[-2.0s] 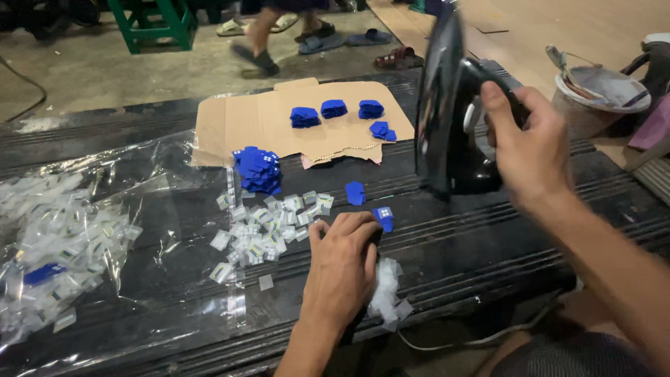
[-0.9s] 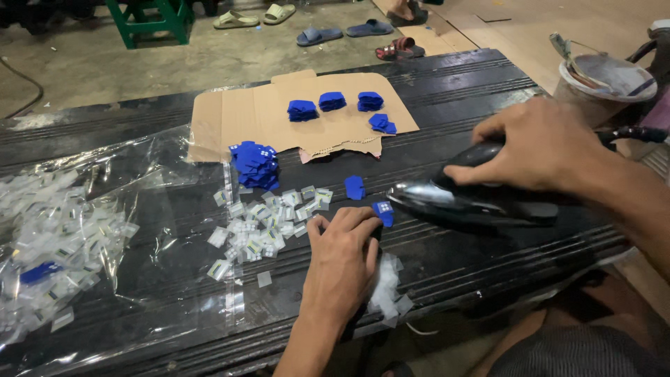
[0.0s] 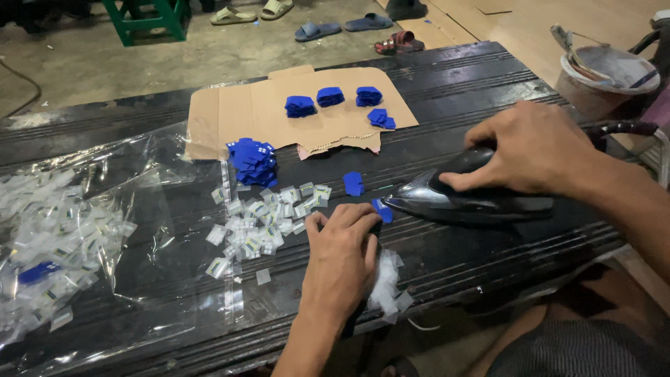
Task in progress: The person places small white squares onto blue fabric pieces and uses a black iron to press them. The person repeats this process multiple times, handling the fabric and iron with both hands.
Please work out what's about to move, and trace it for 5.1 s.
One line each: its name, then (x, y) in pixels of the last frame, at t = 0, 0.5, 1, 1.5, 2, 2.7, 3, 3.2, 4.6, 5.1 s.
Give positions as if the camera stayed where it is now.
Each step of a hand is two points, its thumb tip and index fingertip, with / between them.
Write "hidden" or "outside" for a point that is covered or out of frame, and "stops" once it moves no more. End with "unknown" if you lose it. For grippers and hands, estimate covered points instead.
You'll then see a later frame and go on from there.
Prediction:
black clothes iron: (471, 193) (468, 195) (475, 197) (476, 196) (473, 195) (481, 197) (490, 104) (476, 77) (464, 96) (464, 96)
left hand: (372, 236)/(382, 221) (372, 235)/(383, 223) (373, 236)/(383, 222) (373, 236)/(383, 221) (371, 236)/(383, 223) (372, 235)/(383, 222) (373, 236)/(384, 223) (371, 235)/(382, 224) (373, 235)/(383, 220) (361, 225)/(374, 211)
right hand: (441, 183)/(468, 149) (439, 185)/(467, 161) (447, 191)/(474, 150) (452, 187)/(478, 150) (448, 184)/(475, 149) (454, 184)/(478, 149) (506, 53)/(511, 78) (525, 31)/(521, 52) (396, 203)/(397, 192) (387, 215)/(387, 207)

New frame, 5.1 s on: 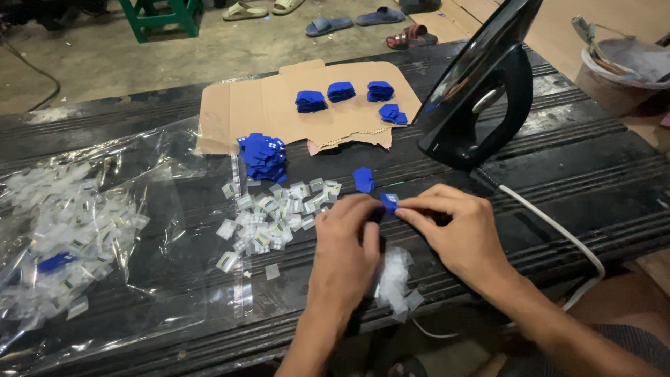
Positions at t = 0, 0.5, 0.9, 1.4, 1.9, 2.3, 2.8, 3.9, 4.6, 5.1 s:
blue fabric piece: (389, 203) (381, 193) (384, 194) (387, 198) (390, 197) (376, 195) (375, 199) (257, 140) hidden hidden
small translucent transfer square: (392, 198) (381, 188) (386, 188) (392, 189) (399, 187) (410, 212) (398, 256) hidden hidden hidden
left hand: (370, 222)/(384, 209) (373, 190)/(378, 188) (379, 195)/(380, 189) (381, 196)/(383, 190) (378, 196)/(382, 190) (363, 195)/(367, 191) (365, 202)/(369, 193) (251, 130)/(248, 116) (355, 209)/(357, 194) (359, 217)/(359, 190)
right hand: (397, 213)/(398, 204) (392, 201)/(385, 195) (388, 199)/(388, 186) (393, 197)/(391, 191) (403, 188)/(400, 182) (413, 205)/(411, 208) (404, 261)/(400, 245) (419, 218)/(415, 232) (368, 187)/(365, 176) (366, 175)/(362, 169)

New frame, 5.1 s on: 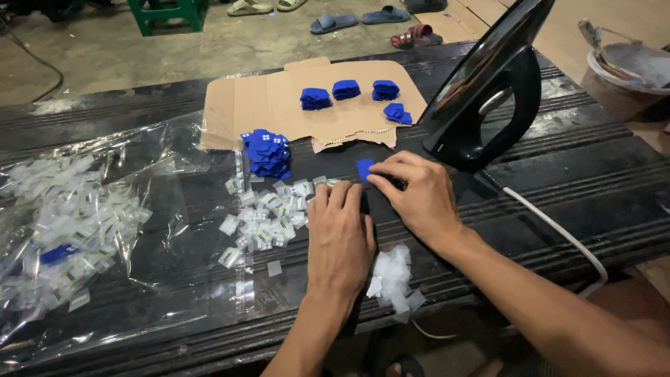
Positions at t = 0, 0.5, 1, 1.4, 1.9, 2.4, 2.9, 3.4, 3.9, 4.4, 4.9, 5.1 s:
blue fabric piece: (365, 170) (365, 169) (367, 169) (368, 168) (379, 175) (396, 207) stops
small translucent transfer square: hidden hidden hidden hidden hidden hidden hidden hidden (290, 176) (299, 176) (386, 195) (401, 199)
left hand: (363, 217)/(364, 190) (365, 220)/(364, 192) (362, 221)/(362, 184) (362, 221)/(365, 172) (364, 220)/(363, 175) (357, 215)/(356, 167) (286, 206)/(288, 189) (294, 197)/(290, 196) (283, 187)/(285, 186) (299, 166)/(299, 156) (384, 196)/(383, 185) (399, 202)/(399, 191)
right hand: (371, 175)/(368, 169) (370, 178)/(368, 171) (372, 173)/(367, 166) (372, 171)/(368, 168) (389, 176)/(385, 172) (404, 200)/(397, 192) (409, 195)/(400, 185) (411, 192)/(402, 183) (413, 188)/(405, 181) (412, 188)/(405, 181) (406, 203)/(401, 187) (399, 213)/(406, 198)

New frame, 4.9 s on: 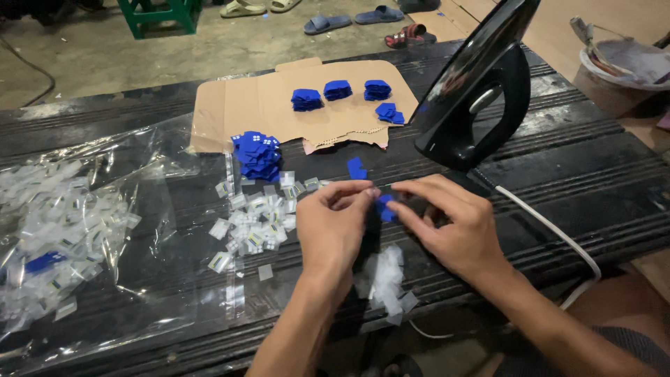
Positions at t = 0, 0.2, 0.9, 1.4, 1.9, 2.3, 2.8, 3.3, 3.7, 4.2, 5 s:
small translucent transfer square: (377, 195) (391, 199) (406, 184) (398, 190) (400, 190) (398, 191) (403, 189) (399, 191) (403, 189) (383, 202) (383, 202)
left hand: (375, 196)/(374, 185) (390, 201)/(389, 190) (328, 196)/(342, 182) (326, 202)/(332, 184) (348, 213)/(352, 194) (373, 221)/(378, 207) (372, 229)/(379, 209) (372, 232)/(378, 209) (372, 233)/(381, 213) (372, 231)/(384, 217) (369, 235)/(384, 214)
right hand: (396, 203)/(390, 187) (389, 213)/(395, 198) (406, 192)/(414, 187) (400, 197)/(403, 189) (403, 199)/(401, 184) (399, 200)/(398, 185) (406, 199)/(405, 182) (401, 200)/(401, 183) (408, 200)/(408, 182) (391, 206)/(388, 195) (394, 203)/(389, 195)

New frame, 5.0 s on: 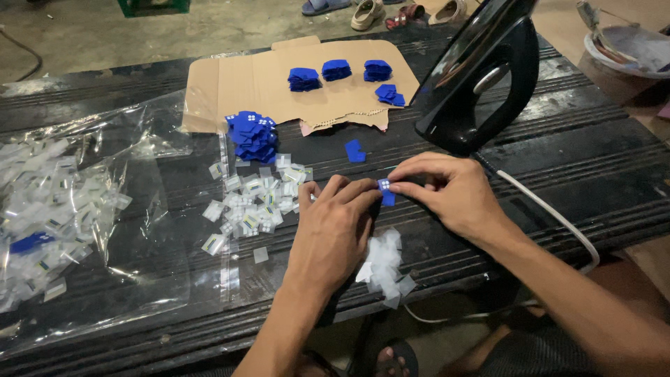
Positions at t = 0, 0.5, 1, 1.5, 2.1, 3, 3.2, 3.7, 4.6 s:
black clothes iron: (479, 71) (479, 71) (479, 71) (479, 71) (479, 71) (479, 71) (479, 71) (478, 62) (485, 167)
right hand: (394, 186)/(389, 178) (397, 182)/(392, 170) (392, 187)/(385, 174) (394, 188)/(388, 174) (396, 186)/(392, 167) (421, 152)/(417, 142) (531, 71)/(540, 64) (509, 50)/(511, 75) (456, 143)/(491, 112)

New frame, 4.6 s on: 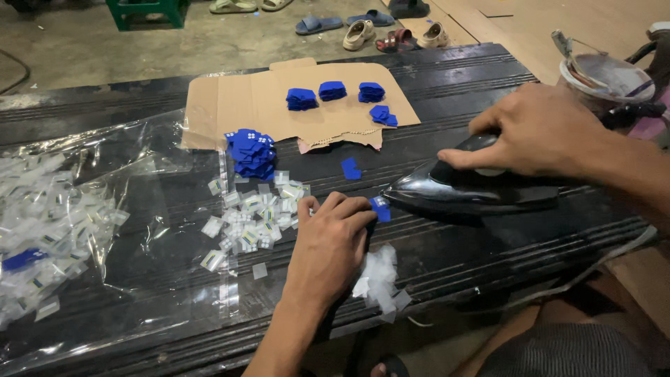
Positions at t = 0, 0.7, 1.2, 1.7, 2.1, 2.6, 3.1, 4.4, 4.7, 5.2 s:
black clothes iron: (473, 185) (466, 188) (467, 191) (466, 192) (470, 192) (470, 192) (473, 195) (474, 95) (480, 98) (480, 98)
right hand: (447, 163)/(478, 134) (437, 173)/(465, 141) (439, 172)/(467, 145) (442, 174)/(467, 149) (447, 176)/(472, 147) (445, 173)/(473, 148) (452, 174)/(478, 157) (523, 104)/(500, 121) (552, 123)/(537, 131) (406, 193)/(413, 207)

